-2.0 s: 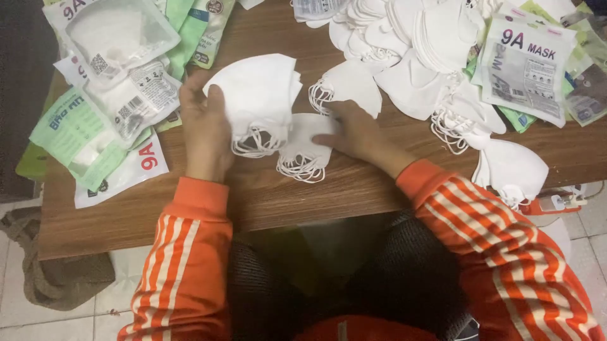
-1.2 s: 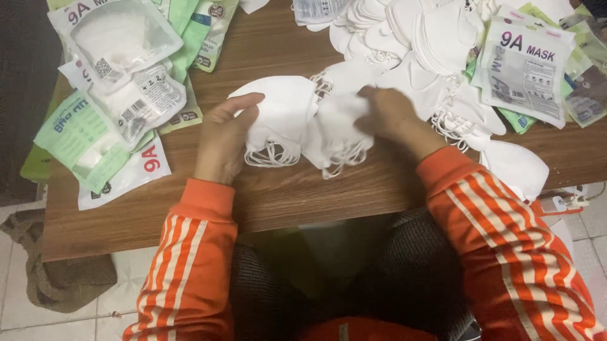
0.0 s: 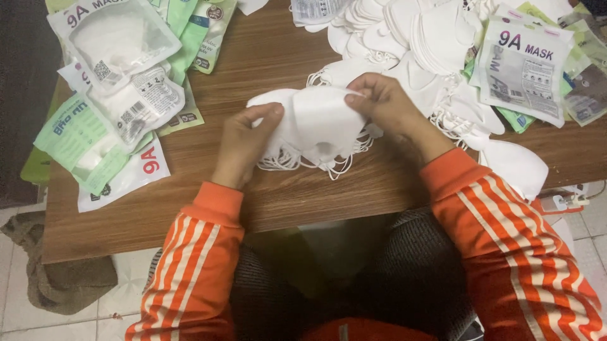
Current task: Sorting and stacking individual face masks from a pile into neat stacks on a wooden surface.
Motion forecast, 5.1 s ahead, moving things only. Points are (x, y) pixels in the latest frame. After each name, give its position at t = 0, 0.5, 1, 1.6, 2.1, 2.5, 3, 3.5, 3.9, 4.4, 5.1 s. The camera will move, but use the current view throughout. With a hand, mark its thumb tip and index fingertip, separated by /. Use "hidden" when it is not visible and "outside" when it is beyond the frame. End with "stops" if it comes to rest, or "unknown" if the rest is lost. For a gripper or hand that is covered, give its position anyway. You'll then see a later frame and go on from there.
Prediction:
thick stack of white masks: (280, 123) (273, 117) (274, 118) (283, 127) (300, 142) (305, 142) (298, 133) (298, 132) (296, 131) (298, 142) (308, 143)
white folded mask: (327, 156) (327, 156) (327, 156) (327, 156) (327, 156) (327, 156) (327, 156) (327, 156) (327, 156) (322, 150) (318, 145)
white folded mask: (325, 118) (283, 115) hidden hidden hidden hidden hidden hidden hidden hidden hidden
white folded mask: hidden hidden (356, 106) (344, 113) (321, 134) (320, 136) hidden hidden hidden hidden hidden
white folded mask: hidden hidden hidden hidden hidden hidden hidden (354, 106) (356, 108) (334, 130) (323, 139)
left hand: (279, 109)/(277, 105) (254, 104)/(255, 103) (251, 103)/(256, 102) (269, 111)/(275, 116) (293, 121)/(294, 118) (299, 123)/(299, 121) (281, 119)/(284, 116) (279, 119)/(283, 117) (275, 118)/(278, 116) (292, 124)/(295, 121) (297, 125)/(296, 123)
right hand: (349, 99)/(345, 95) (368, 98)/(368, 90) (368, 114)/(375, 81) (364, 91)/(362, 90) (333, 115)/(331, 112) (330, 119)/(328, 117) (362, 107)/(367, 84) (363, 121)/(372, 83) (373, 90)/(372, 79) (346, 112)/(345, 107) (330, 121)/(328, 117)

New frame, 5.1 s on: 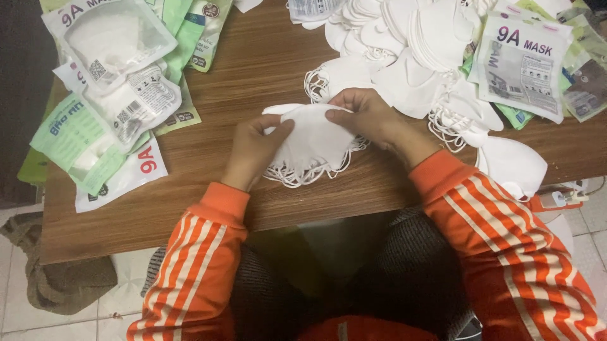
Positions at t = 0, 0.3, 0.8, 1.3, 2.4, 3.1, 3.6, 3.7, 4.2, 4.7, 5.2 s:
thick stack of white masks: (305, 140) (245, 97) (261, 105) (270, 113) (281, 123) (302, 145) (303, 146) (303, 146) (305, 141) (295, 135) (293, 136)
white folded mask: (316, 142) (313, 141) (323, 145) (356, 118) (356, 118) (323, 142) (317, 143) (318, 143) (311, 139) hidden hidden
left hand: (294, 122)/(293, 120) (235, 97)/(234, 93) (238, 97)/(238, 95) (251, 103)/(250, 99) (262, 111)/(264, 109) (291, 124)/(295, 123) (291, 123)/(295, 123) (293, 123)/(296, 122) (293, 125)/(293, 122) (279, 121)/(279, 118) (276, 119)/(280, 122)
right hand: (327, 118)/(325, 115) (315, 142)/(314, 131) (316, 155)/(315, 143) (357, 104)/(360, 92) (367, 97)/(368, 87) (328, 120)/(328, 115) (327, 124)/(326, 119) (324, 126)/(323, 120) (328, 120)/(325, 115) (361, 117)/(365, 92) (376, 79)/(379, 80)

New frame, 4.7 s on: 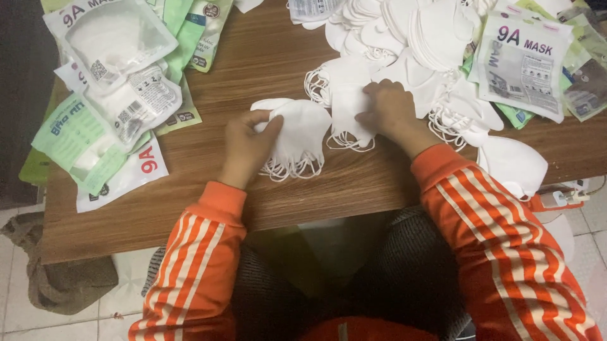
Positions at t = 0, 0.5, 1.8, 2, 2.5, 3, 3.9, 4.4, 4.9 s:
thick stack of white masks: (297, 133) (295, 134) (306, 144) (308, 147) (314, 148) (308, 142) (303, 146) (311, 140) (283, 113)
white folded mask: (353, 110) (357, 100) (321, 138) (320, 141) hidden hidden hidden hidden hidden
white folded mask: hidden hidden hidden hidden (353, 102) (356, 105) (325, 120) (318, 137) hidden
left hand: (281, 119)/(281, 115) (278, 117)/(283, 119) (290, 116)/(296, 117) (301, 124)/(300, 123) (297, 127)/(298, 127) (286, 121)/(285, 118) (291, 106)/(303, 114) (303, 120)/(300, 113) (257, 108)/(253, 86)
right hand: (363, 115)/(367, 91) (378, 77)/(380, 78) (329, 116)/(326, 111) (328, 121)/(327, 116) (360, 119)/(365, 87) (362, 116)/(366, 98) (329, 123)/(321, 103) (329, 121)/(325, 116) (378, 89)/(377, 79)

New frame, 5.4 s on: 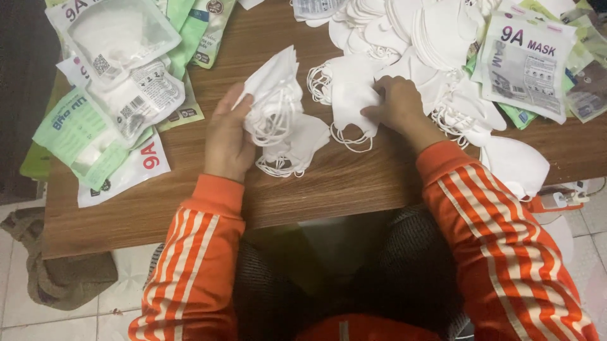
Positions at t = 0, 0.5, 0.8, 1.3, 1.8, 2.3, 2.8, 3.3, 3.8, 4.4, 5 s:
thick stack of white masks: (272, 95) (281, 109) (290, 122) (299, 137) (302, 137) (303, 140) (300, 138) (309, 135) (311, 139) (297, 142) (217, 89)
small stack of white masks: (299, 144) (299, 144) hidden hidden hidden hidden hidden hidden hidden hidden (285, 144)
white folded mask: (356, 106) (364, 86) (339, 110) (324, 113) (323, 115) (329, 102) (332, 118) (325, 123) (322, 134) hidden hidden
left hand: (251, 97)/(244, 85) (269, 110)/(270, 97) (285, 104)/(289, 107) (293, 117)/(295, 114) (297, 117)/(296, 113) (297, 118)/(297, 116) (296, 118)/(295, 117) (297, 114)/(300, 117) (303, 126)/(303, 132) (292, 128)/(286, 112) (179, 87)/(170, 70)
right hand: (367, 110)/(378, 88) (374, 90)/(380, 79) (350, 108)/(349, 95) (340, 96)/(341, 89) (340, 95)/(340, 95) (353, 80)/(351, 79) (348, 89)/(348, 85) (335, 102)/(334, 98) (339, 116)/(345, 106) (328, 131)/(327, 128) (284, 163)/(280, 134)

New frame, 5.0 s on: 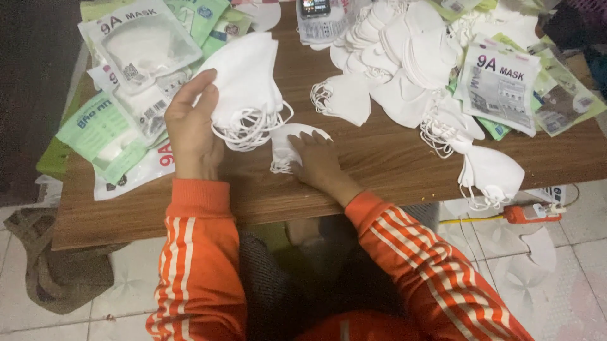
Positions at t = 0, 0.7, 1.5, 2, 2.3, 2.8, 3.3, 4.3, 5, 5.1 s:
thick stack of white masks: (245, 90) (280, 105) (327, 153) (322, 166) (309, 170) (299, 168) (330, 155) (321, 154) (308, 155) (309, 154)
small stack of white masks: (294, 145) (367, 138) (378, 140) (376, 140) (371, 144) (384, 120) (384, 120) (384, 120) (384, 120) (374, 130)
white folded mask: hidden hidden hidden hidden (369, 142) (384, 136) (340, 158) (330, 154) hidden hidden
left hand: (214, 87)/(207, 72) (267, 119)/(246, 96) (313, 162)/(303, 145) (312, 171)/(302, 155) (292, 164)/(289, 156) (282, 164)/(280, 156) (323, 145)/(318, 142) (301, 141)/(302, 139) (280, 149)/(282, 146) (282, 149)/(284, 148)
right hand: (293, 163)/(290, 138) (364, 155)/(356, 135) (375, 144)/(388, 117) (381, 147)/(394, 125) (390, 138)/(395, 134) (407, 122)/(410, 114) (354, 136)/(356, 128) (352, 149)/(358, 132) (378, 140)/(389, 120) (381, 147)/(393, 124)

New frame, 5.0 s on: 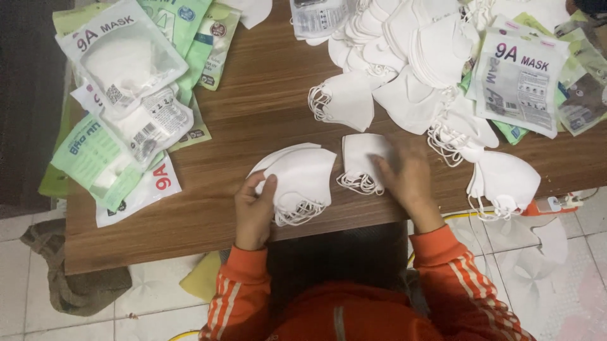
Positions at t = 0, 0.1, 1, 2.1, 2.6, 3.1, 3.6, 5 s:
thick stack of white masks: (299, 180) (299, 179) (308, 193) (299, 191) (302, 193) (300, 196) (282, 146) (287, 146)
small stack of white masks: (365, 161) (366, 160) (377, 151) (389, 154) stops
left hand: (269, 176)/(271, 172) (270, 176)/(273, 173) (285, 188)/(287, 177) (261, 193)/(275, 175) (276, 192)/(280, 170) (281, 187)/(278, 161) (277, 138)/(276, 135) (273, 145)/(275, 137)
right hand: (374, 160)/(386, 137) (377, 165)/(391, 139) (392, 148)/(411, 123) (311, 201)/(316, 181) (309, 204)/(316, 189) (310, 208)/(306, 192) (318, 140)/(312, 126) (317, 140)/(311, 128)

